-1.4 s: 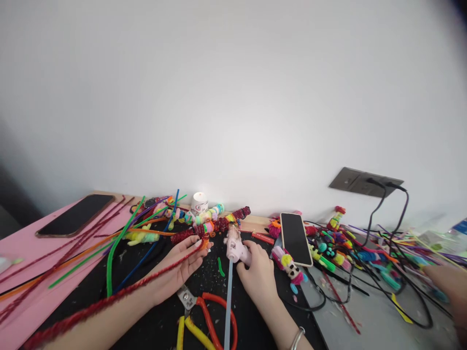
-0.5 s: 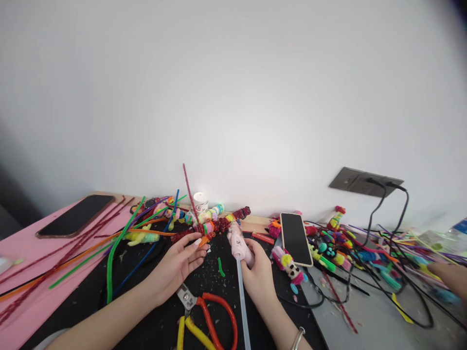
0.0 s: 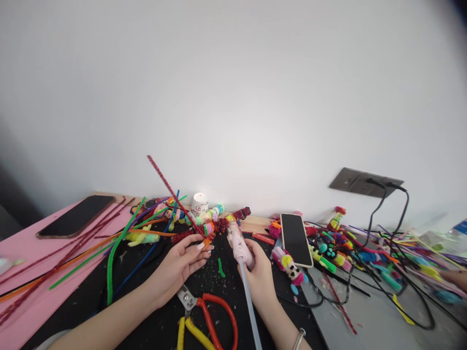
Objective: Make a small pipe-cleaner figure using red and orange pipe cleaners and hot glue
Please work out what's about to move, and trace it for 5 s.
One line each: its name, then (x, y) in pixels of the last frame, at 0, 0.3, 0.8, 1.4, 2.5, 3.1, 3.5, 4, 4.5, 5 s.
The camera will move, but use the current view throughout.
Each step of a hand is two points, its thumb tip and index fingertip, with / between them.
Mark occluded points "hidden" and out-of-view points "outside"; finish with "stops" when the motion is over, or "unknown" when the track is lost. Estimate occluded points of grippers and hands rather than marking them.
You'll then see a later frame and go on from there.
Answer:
red and orange pipe-cleaner figure: (204, 237) (203, 236) (208, 239) (209, 240) (203, 234) (223, 263) (218, 258) (217, 253) stops
left hand: (205, 246)/(203, 238) (204, 243)/(202, 236) (206, 244)/(204, 240) (207, 246)/(205, 241) (200, 240)/(199, 236) (213, 269)/(220, 265) (213, 259)/(214, 257) (210, 252)/(210, 249) (209, 253)/(210, 247) (210, 257)/(211, 246)
right hand: (242, 258)/(240, 243) (240, 257)/(235, 249) (233, 263)/(225, 258) (233, 265)/(222, 254) (244, 255)/(241, 244) (237, 262)/(236, 257) (239, 267)/(236, 280) (234, 273)/(229, 280) (229, 274)/(222, 276) (227, 273)/(218, 279)

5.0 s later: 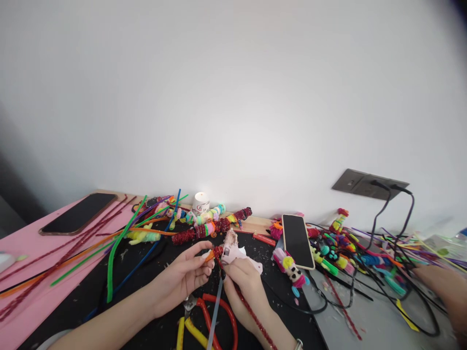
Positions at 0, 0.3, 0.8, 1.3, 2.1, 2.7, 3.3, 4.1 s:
red and orange pipe-cleaner figure: (217, 254) (219, 259) (217, 254) (221, 257) (219, 260) stops
left hand: (210, 257)/(212, 246) (211, 262)/(215, 253) (211, 259)/(211, 253) (218, 259)/(212, 260) (214, 264)/(212, 258) (215, 265)/(216, 261) (214, 265)/(215, 262) (211, 267)/(214, 277)
right hand: (228, 274)/(219, 279) (227, 274)/(218, 281) (227, 273)/(217, 276) (228, 267)/(224, 280) (225, 270)/(219, 280) (224, 270)/(218, 281) (224, 269)/(218, 280) (224, 274)/(222, 289)

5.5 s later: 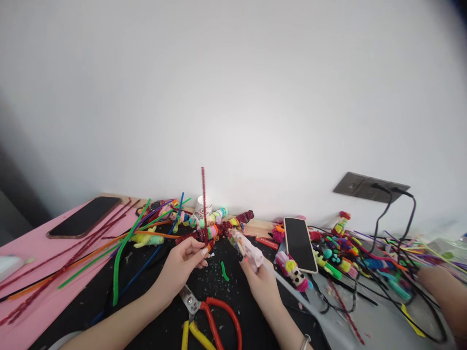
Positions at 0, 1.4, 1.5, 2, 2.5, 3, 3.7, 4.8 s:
pale pink hot glue gun: (245, 248) (236, 260) (236, 260) (236, 259) (240, 252) stops
red and orange pipe-cleaner figure: (209, 243) (210, 243) (210, 243) (207, 242) (208, 244) (221, 261) (222, 262) (225, 267)
left hand: (211, 248)/(205, 251) (208, 249)/(204, 251) (208, 249)/(204, 251) (208, 247)/(203, 249) (207, 249)/(204, 253) (212, 268)/(215, 276) (218, 266)/(214, 267) (222, 272)/(209, 274)
right hand: (243, 259)/(239, 252) (236, 269)/(231, 276) (236, 269)/(231, 276) (236, 270)/(228, 272) (246, 263)/(246, 250) (231, 280)/(236, 272) (234, 276)/(239, 294) (232, 273)/(226, 256)

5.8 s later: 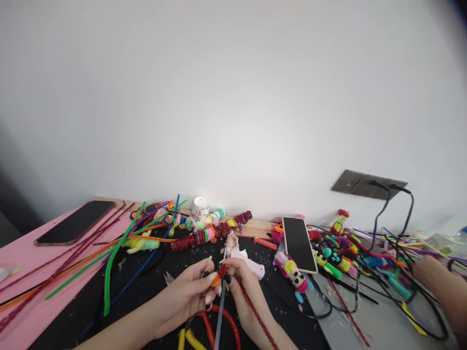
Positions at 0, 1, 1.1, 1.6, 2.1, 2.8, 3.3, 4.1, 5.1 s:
pale pink hot glue gun: (233, 252) (233, 252) (233, 252) (233, 252) (233, 252) (233, 252) (234, 256) (240, 251) (230, 263)
red and orange pipe-cleaner figure: (223, 271) (222, 272) (222, 271) (222, 272) (221, 268) (218, 265) (208, 252) (201, 245) (201, 246)
left hand: (219, 273)/(210, 277) (220, 271)/(209, 274) (220, 271)/(209, 274) (220, 269)/(209, 273) (219, 267)/(206, 272) (212, 267)/(202, 278) (209, 253)/(197, 260) (202, 247)/(192, 255) (200, 247)/(191, 255)
right hand: (229, 277)/(221, 267) (229, 278)/(220, 269) (229, 278)/(220, 269) (228, 278)/(219, 268) (227, 277)/(221, 277) (227, 285)/(221, 301) (242, 277)/(235, 252) (240, 266)/(235, 256) (229, 273)/(221, 267)

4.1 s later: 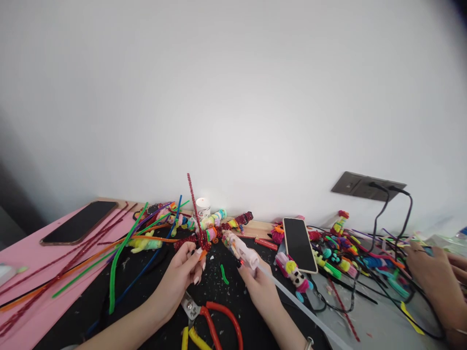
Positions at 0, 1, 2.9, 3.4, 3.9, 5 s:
pale pink hot glue gun: (242, 251) (232, 262) hidden hidden hidden (237, 252)
right hand: (241, 265)/(236, 255) (231, 273)/(224, 267) unknown

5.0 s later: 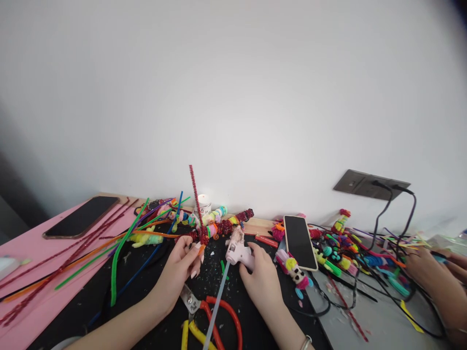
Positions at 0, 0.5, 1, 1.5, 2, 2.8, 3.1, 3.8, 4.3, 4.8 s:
red and orange pipe-cleaner figure: (204, 241) (222, 262) (220, 258) (222, 261) (223, 269) (222, 273) (221, 275) (224, 272) (226, 269) (225, 268)
left hand: (203, 241)/(193, 249) (215, 270)/(208, 277) (217, 256)/(204, 265) (219, 259)/(214, 264) (221, 267)/(218, 273) (221, 270)/(226, 268) (222, 272)/(226, 271) (222, 260)/(214, 270) (222, 266)/(208, 268) (223, 266)/(211, 268)
right hand: (245, 264)/(246, 245) (236, 273)/(242, 279) (233, 270)/(236, 285) (231, 269)/(234, 283) (231, 270)/(227, 265) (231, 278)/(222, 264) (230, 280)/(222, 266) (227, 275)/(225, 267) (227, 271)/(225, 264) (228, 272)/(224, 262)

